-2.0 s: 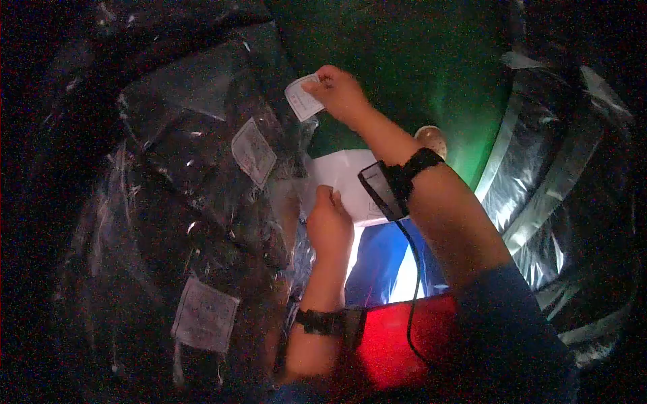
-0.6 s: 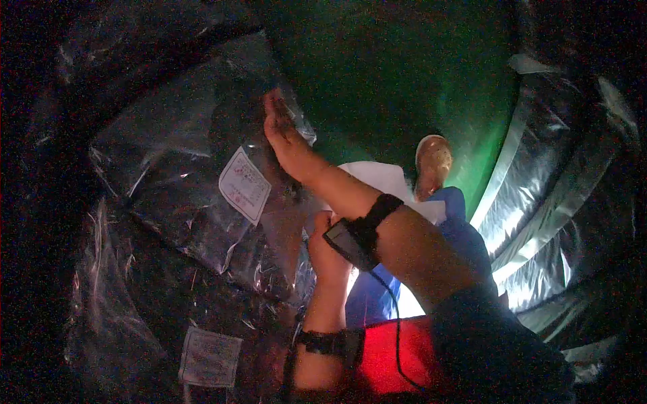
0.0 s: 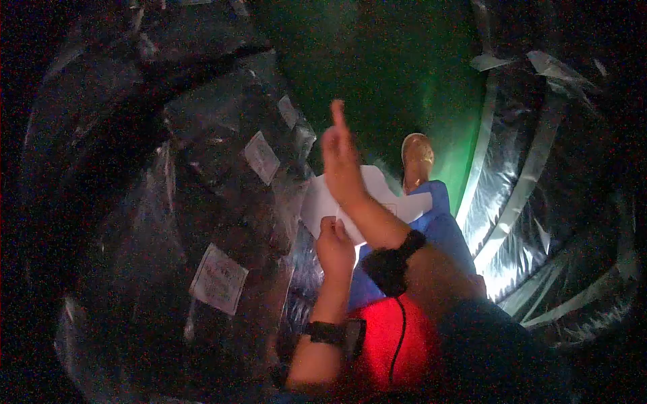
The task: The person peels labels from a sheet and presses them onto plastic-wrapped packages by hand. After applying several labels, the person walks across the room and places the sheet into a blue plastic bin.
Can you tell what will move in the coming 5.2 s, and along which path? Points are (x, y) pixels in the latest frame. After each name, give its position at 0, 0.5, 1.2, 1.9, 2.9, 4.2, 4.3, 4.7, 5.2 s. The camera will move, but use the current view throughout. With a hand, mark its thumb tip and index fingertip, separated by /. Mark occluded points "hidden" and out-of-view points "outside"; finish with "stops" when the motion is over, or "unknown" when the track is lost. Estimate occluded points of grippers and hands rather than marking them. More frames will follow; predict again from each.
white label backing sheet: (370, 200) (372, 250) outside outside (380, 383) (388, 330) (382, 322) (334, 323) (328, 315)
small printed label: hidden hidden outside outside (380, 402) (376, 370) (356, 372) (333, 369) (345, 366)
left hand: (341, 221)/(338, 222) (333, 257)/(329, 252) outside outside/(341, 399) (363, 381)/(361, 369) (376, 317)/(381, 305) (357, 328)/(364, 317) (331, 339)/(336, 330) (333, 337)/(337, 328)
right hand: (326, 131)/(337, 106) (295, 192)/(315, 141) outside outside (378, 382)/(374, 378) (391, 352)/(384, 355) (375, 366)/(371, 362) (363, 366)/(359, 355) (358, 354)/(361, 339)

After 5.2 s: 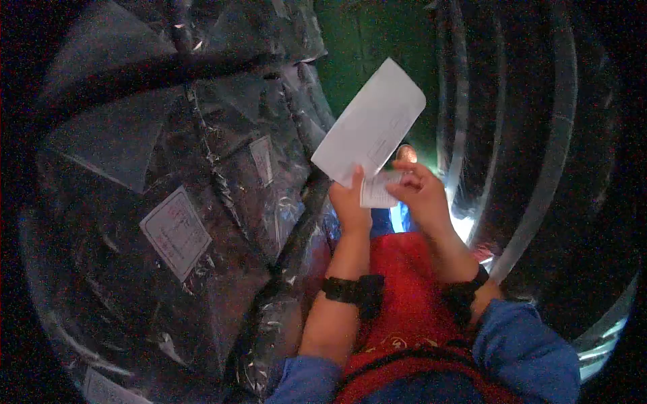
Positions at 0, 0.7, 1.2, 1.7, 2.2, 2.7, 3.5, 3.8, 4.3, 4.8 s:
white label backing sheet: (370, 123) (400, 154) (390, 151) (388, 135) (390, 129) (397, 139) (383, 147) (386, 149) (380, 144) (383, 139)
small printed label: (380, 190) (287, 132) (280, 126) stops
left hand: (360, 165)/(363, 164) (383, 194)/(375, 195) (382, 177)/(374, 179) (362, 162)/(355, 160) (360, 144)/(361, 144) (373, 142)/(370, 141) (386, 146)/(383, 141) (387, 144)/(382, 140) (387, 138)/(379, 137) (388, 135)/(387, 134)
right hand: (392, 187)/(397, 168) (286, 121)/(294, 120) (276, 127)/(288, 114) (310, 128)/(314, 107) (431, 107)/(437, 103) (435, 111)/(438, 106) (399, 135)/(397, 135) (399, 139)/(395, 137) (396, 142)/(393, 138) (398, 135)/(396, 129)

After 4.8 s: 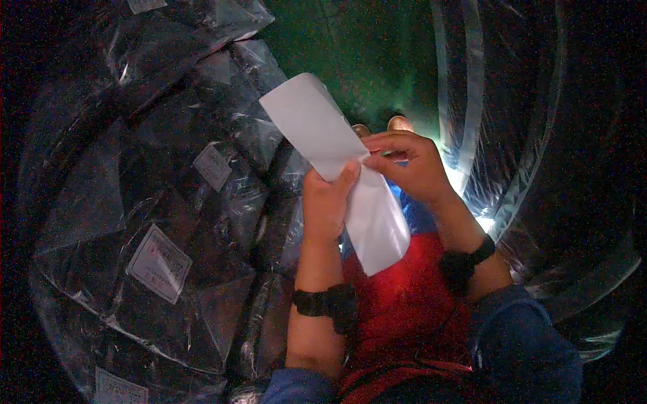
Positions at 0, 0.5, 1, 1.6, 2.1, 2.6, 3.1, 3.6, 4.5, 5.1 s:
white label backing sheet: (349, 167) (351, 161) (357, 129) (346, 133) (370, 117) (366, 118) (360, 113) (367, 118) (365, 126) (355, 97)
small printed label: hidden (378, 161) (334, 173) (328, 115) (259, 99) (247, 98) (253, 98) stops
small printed label: hidden hidden hidden hidden hidden hidden hidden (381, 108) (378, 95) (345, 124)
left hand: (356, 160)/(356, 153) (343, 156)/(347, 150) (319, 147)/(328, 144) (342, 146)/(340, 148) (368, 155)/(366, 162) (368, 156)/(366, 165) (346, 133)/(344, 143) (355, 124)/(353, 125) (362, 127)/(358, 124) (349, 114)/(350, 119)
right hand: (371, 158)/(368, 146) (383, 136)/(383, 137) (357, 201)/(350, 189) (340, 113)/(345, 113) (259, 91)/(267, 85) (248, 101)/(258, 78) (290, 86)/(295, 66) (369, 85)/(371, 86) (393, 105)/(392, 105) (369, 132)/(366, 128)

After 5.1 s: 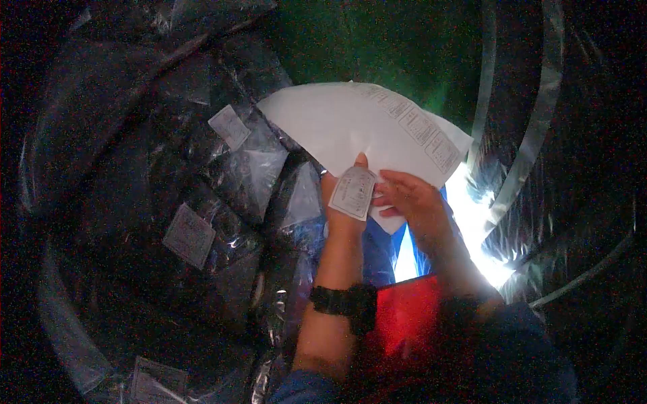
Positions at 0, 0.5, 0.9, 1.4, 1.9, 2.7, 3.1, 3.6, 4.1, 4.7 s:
white label backing sheet: (369, 131) (371, 174) (384, 185) (382, 181) (388, 147) (391, 196) (419, 244) hidden hidden hidden
small printed label: (353, 193) (306, 94) (282, 83) (279, 76) (275, 81) (269, 90) (269, 90) hidden hidden hidden
left hand: (360, 157)/(361, 162) (371, 185)/(358, 184) (374, 190)/(372, 190) (379, 187)/(374, 187) (379, 190)/(373, 189) (395, 215)/(387, 201) (382, 311)/(376, 273) outside unknown
right hand: (385, 195)/(381, 181) (311, 88)/(322, 81) (283, 78)/(294, 73) (277, 76)/(290, 68) (264, 86)/(276, 64) (393, 109)/(381, 99) (552, 213)/(540, 194) (568, 390)/(596, 350) unknown

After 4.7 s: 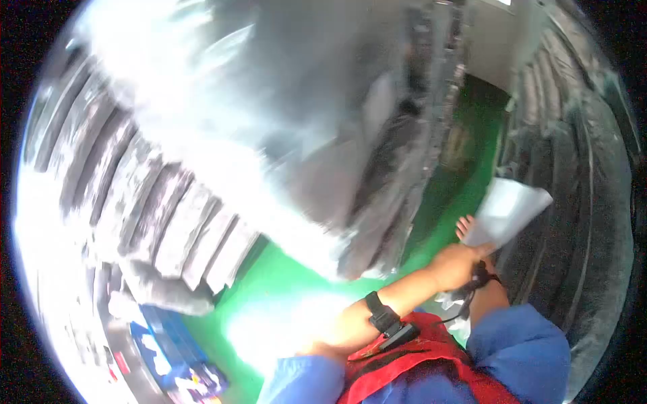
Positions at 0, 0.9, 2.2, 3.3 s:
white label backing sheet: (505, 212) outside outside (189, 403)
left hand: (473, 267)/(492, 247) outside outside outside
right hand: (481, 226)/(467, 217) (311, 323)/(316, 323) (172, 380)/(173, 377) (198, 381)/(197, 379)

